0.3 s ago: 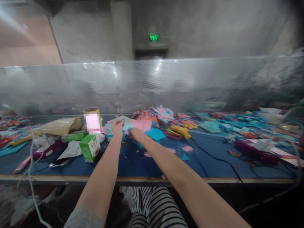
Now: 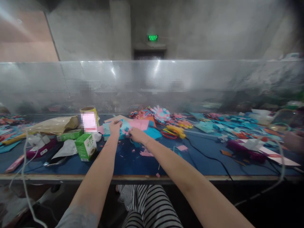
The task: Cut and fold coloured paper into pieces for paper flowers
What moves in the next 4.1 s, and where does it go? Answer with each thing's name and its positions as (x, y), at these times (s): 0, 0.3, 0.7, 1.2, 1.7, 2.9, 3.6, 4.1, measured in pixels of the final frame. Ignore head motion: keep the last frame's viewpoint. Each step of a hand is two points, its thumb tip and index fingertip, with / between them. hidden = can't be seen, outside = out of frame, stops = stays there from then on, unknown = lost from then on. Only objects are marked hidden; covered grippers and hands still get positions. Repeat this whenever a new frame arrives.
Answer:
blue fringed paper flower piece: (121, 122) (122, 123) (126, 124) (131, 123) (138, 126) (135, 131) (137, 130) (136, 124)
left hand: (122, 121)/(119, 121) (124, 121)/(121, 121) (128, 122)/(125, 121) (133, 123)/(129, 123) (139, 127)/(135, 126) (138, 132)/(135, 131) (140, 131)/(136, 130) (138, 126)/(136, 125)
right hand: (131, 136)/(130, 135) (128, 137)/(130, 133) (135, 137)/(133, 137) (144, 127)/(141, 124) (148, 126)/(148, 123) (151, 130)/(147, 130) (155, 158)/(156, 156) (148, 131)/(146, 129)

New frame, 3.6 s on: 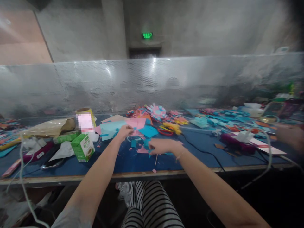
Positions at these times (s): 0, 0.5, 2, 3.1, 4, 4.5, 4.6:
blue fringed paper flower piece: (134, 129) (132, 123) (138, 126) (141, 125) (139, 125) (142, 125) (142, 126)
left hand: (137, 130)/(132, 129) (135, 125)/(133, 124) (138, 127)/(138, 126) (141, 128)/(141, 127) (139, 126)/(138, 125) (141, 127)/(141, 126) (142, 127)/(141, 126)
right hand: (151, 155)/(153, 153) (144, 129)/(143, 127) (144, 129)/(141, 131) (145, 128)/(144, 130) (143, 128)/(142, 130) (145, 126)/(144, 127) (145, 127)/(144, 128)

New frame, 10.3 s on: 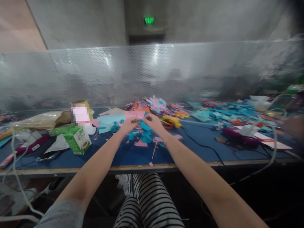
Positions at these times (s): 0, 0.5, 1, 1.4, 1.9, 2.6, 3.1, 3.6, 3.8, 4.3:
left hand: (141, 123)/(141, 122) (141, 123)/(142, 121) (141, 122)/(142, 121) (141, 121)/(140, 119) (142, 122)/(140, 120) (141, 121)/(139, 120) (136, 121)/(133, 120) (141, 122)/(139, 121) stops

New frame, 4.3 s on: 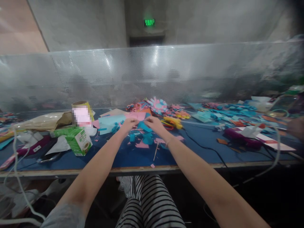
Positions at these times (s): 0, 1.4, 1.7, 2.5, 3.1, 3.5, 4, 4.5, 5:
yellow hot glue gun: (173, 122) (173, 122) (170, 120) (153, 113) (153, 114) (152, 114) (154, 114) (167, 124) (167, 124)
blue fringed paper flower piece: (140, 123) (138, 124) (135, 124) (134, 123) (135, 123) (135, 123) (134, 123) (114, 115) (109, 114)
left hand: (141, 121)/(139, 123) (141, 123)/(139, 123) (138, 122)/(135, 121) (136, 122)/(134, 120) (139, 122)/(134, 121) (139, 123)/(134, 121) (138, 121)/(134, 119) (114, 109)/(111, 109) (108, 109)/(106, 111)
right hand: (145, 122)/(145, 123) (150, 120)/(149, 120) (169, 122)/(171, 120) (153, 120)/(158, 113) stops

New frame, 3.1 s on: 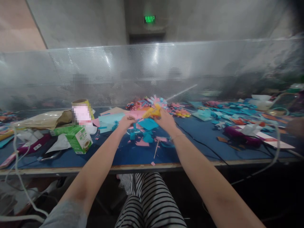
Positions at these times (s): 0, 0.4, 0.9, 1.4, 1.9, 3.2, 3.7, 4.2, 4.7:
yellow hot glue gun: (153, 112) (152, 112) (154, 113) (168, 122) stops
blue fringed paper flower piece: (135, 122) (135, 121) (134, 121) (114, 113) (109, 112) (134, 121) stops
blue fringed paper strip: hidden hidden (115, 127) (115, 127) (114, 127) (140, 119) (140, 124) stops
left hand: (139, 121)/(134, 119) (139, 121)/(134, 119) (138, 120)/(134, 118) (114, 108)/(111, 107) (108, 108)/(106, 109) (137, 121)/(132, 120) stops

